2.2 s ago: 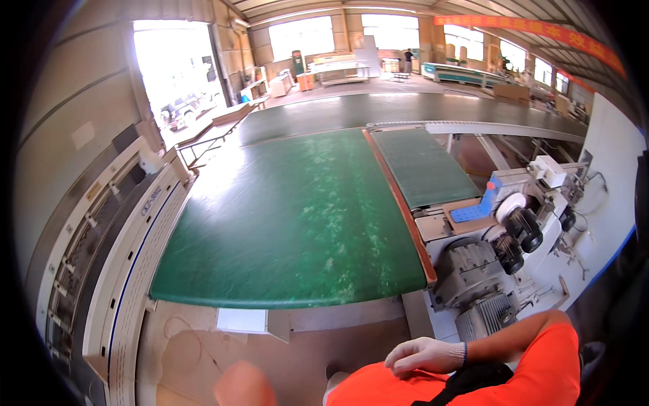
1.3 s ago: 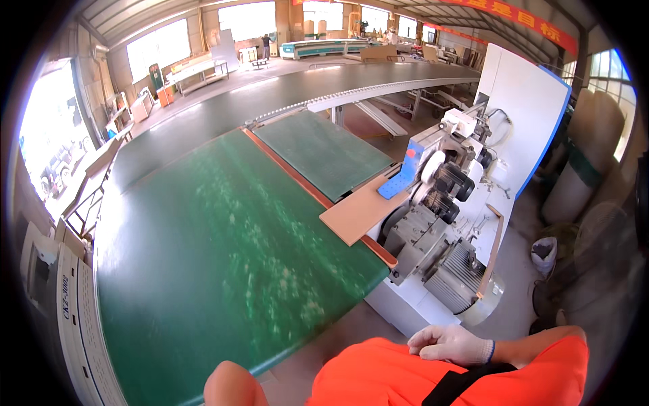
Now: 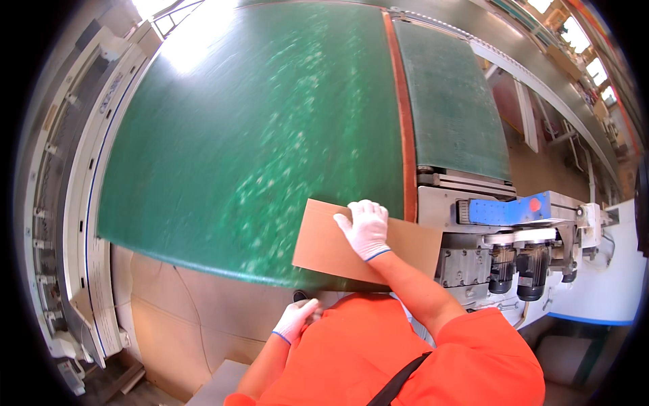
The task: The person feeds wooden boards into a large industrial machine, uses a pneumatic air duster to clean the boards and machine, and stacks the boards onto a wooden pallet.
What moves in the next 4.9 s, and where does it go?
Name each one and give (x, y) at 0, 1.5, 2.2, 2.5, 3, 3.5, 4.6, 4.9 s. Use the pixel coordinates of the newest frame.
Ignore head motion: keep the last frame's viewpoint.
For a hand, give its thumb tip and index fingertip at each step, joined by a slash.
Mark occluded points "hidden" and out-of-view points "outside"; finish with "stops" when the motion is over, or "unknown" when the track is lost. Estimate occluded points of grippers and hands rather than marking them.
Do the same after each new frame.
small rectangular wooden board: (367, 244) (188, 316) (211, 283) (224, 280) (208, 262) (200, 252) hidden hidden
left hand: (316, 302)/(320, 306) (245, 359)/(237, 356) (293, 383)/(295, 382) (292, 385)/(294, 384) (305, 395)/(307, 395) (293, 382)/(295, 380) (307, 284)/(309, 279) (366, 307)/(369, 305)
right hand: (340, 217)/(352, 209) (223, 308)/(222, 301) (244, 289)/(243, 282) (247, 285)/(248, 279) (245, 263)/(245, 261) (319, 322)/(325, 315) (377, 280)/(382, 263) (375, 274)/(385, 253)

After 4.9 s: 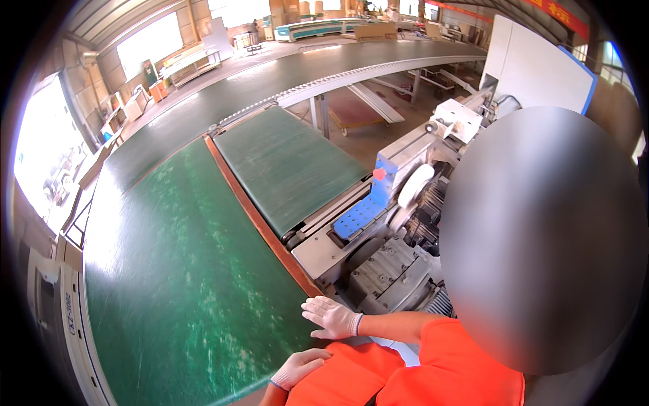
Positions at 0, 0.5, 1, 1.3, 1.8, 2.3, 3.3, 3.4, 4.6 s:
L-shaped notched wooden board: hidden hidden (410, 118) (410, 118) (410, 118) (410, 118) (410, 118) (410, 118) (287, 254)
left hand: (320, 361)/(324, 358) (292, 334)/(292, 335) (279, 321)/(270, 316) (269, 328)/(260, 322) (265, 328)/(256, 323) (263, 329)/(254, 324) (256, 332)/(249, 327) (257, 333)/(249, 327) (269, 370)/(256, 363)
right hand: (315, 333)/(307, 314) (316, 333)/(309, 315) (316, 330)/(310, 312) (316, 329)/(310, 311) (318, 327)/(312, 311) (319, 328)/(313, 312) (317, 329)/(309, 312) (314, 328)/(306, 309) (286, 224)/(292, 199)

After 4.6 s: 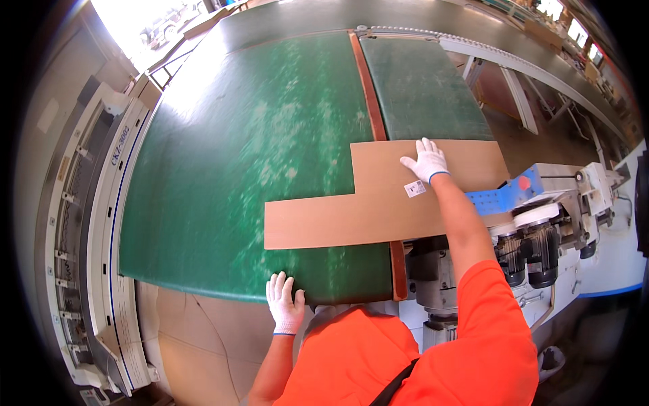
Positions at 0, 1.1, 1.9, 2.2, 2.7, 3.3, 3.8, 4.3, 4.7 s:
L-shaped notched wooden board: (393, 195) (254, 339) hidden hidden (100, 347) (86, 297) (81, 250) (87, 211) (89, 203)
left hand: (298, 292)/(291, 279) (285, 327)/(283, 316) outside outside (149, 371)/(154, 370) (123, 331)/(130, 339) (98, 280)/(102, 285) (103, 278)/(104, 281) (125, 305)/(128, 309)
right hand: (401, 161)/(418, 140) (304, 261)/(303, 235) outside/(242, 398) (208, 379)/(210, 370) (152, 327)/(161, 328) (118, 286)/(123, 288) (106, 249)/(110, 250) (102, 221)/(106, 222) (112, 243)/(114, 244)

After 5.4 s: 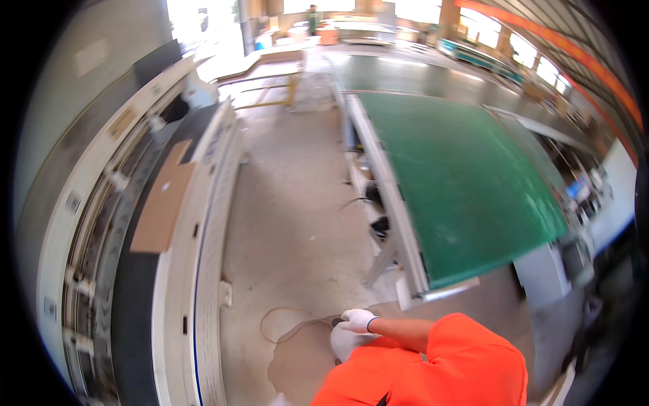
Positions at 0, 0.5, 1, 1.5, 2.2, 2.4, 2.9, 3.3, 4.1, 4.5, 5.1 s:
L-shaped grooved wooden board: hidden hidden hidden (583, 176) (583, 176) (583, 176) (577, 177) (576, 178) (578, 187) (578, 198) (559, 235)
left hand: (283, 390)/(280, 389) (320, 341)/(317, 342) (481, 289)/(481, 279) (478, 233)/(474, 223) (467, 220)/(462, 216) (481, 228)/(476, 224) (497, 243)/(493, 236) (515, 251)/(513, 246) (529, 267)/(522, 269) (535, 257)/(533, 257) (514, 352)/(497, 349)
right hand: (338, 327)/(341, 320) (424, 346)/(425, 346) (503, 354)/(502, 358) (525, 302)/(523, 306) (537, 225)/(541, 221) (534, 217)/(536, 211) (538, 193)/(540, 189) (529, 193)/(530, 190) (525, 215)/(524, 210) (538, 237)/(536, 234) (520, 240)/(513, 239)

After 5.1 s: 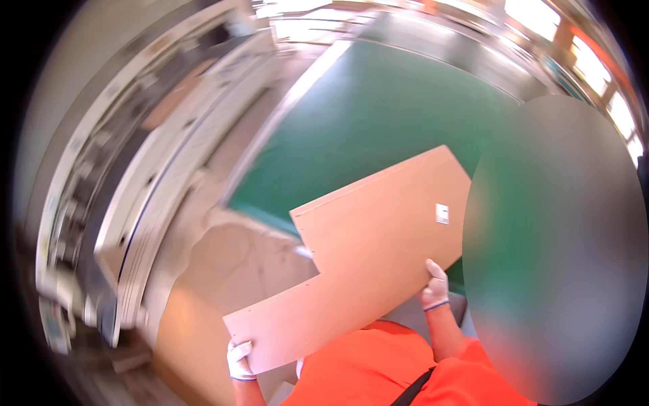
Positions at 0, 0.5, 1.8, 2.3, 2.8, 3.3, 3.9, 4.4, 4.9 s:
L-shaped grooved wooden board: (365, 254) (124, 305) (69, 258) (78, 257) (88, 260) (89, 260) (86, 260) (85, 259) (91, 254)
blue and black air duster gun: hidden (102, 327) (102, 327) (121, 300) (114, 218) (101, 229) (106, 232) (105, 232) (99, 229)
left hand: (252, 345)/(252, 324) (201, 404)/(193, 390) (90, 291)/(93, 294) (106, 307)/(110, 309) (125, 314)/(130, 314) (130, 315)/(134, 314) (125, 309)/(129, 309) (124, 303)/(129, 302) (130, 292)/(140, 293)
right hand: (430, 262)/(425, 254) (208, 243)/(206, 238) (103, 299)/(106, 308) (110, 246)/(113, 247) (79, 195)/(82, 192) (69, 200)/(76, 195) (72, 195)/(74, 192) (69, 208)/(71, 205) (65, 200)/(66, 196)

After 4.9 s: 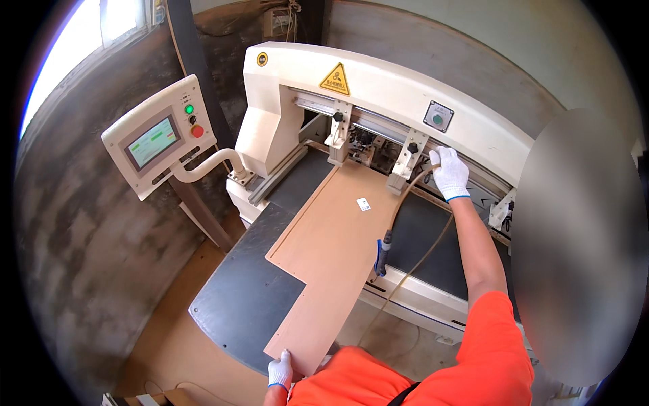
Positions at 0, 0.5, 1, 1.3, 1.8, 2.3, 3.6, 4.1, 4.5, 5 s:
L-shaped grooved wooden board: (333, 249) (332, 249) (332, 259) (346, 284) hidden hidden hidden hidden hidden hidden
blue and black air duster gun: (382, 257) (381, 248) (385, 294) outside hidden hidden hidden hidden hidden hidden
left hand: (283, 350)/(286, 359) (283, 349)/(289, 367) (298, 354)/(295, 366) (368, 385)/(371, 400) unknown
right hand: (432, 153)/(438, 152) (426, 146)/(431, 147) (425, 301)/(421, 306) outside unknown

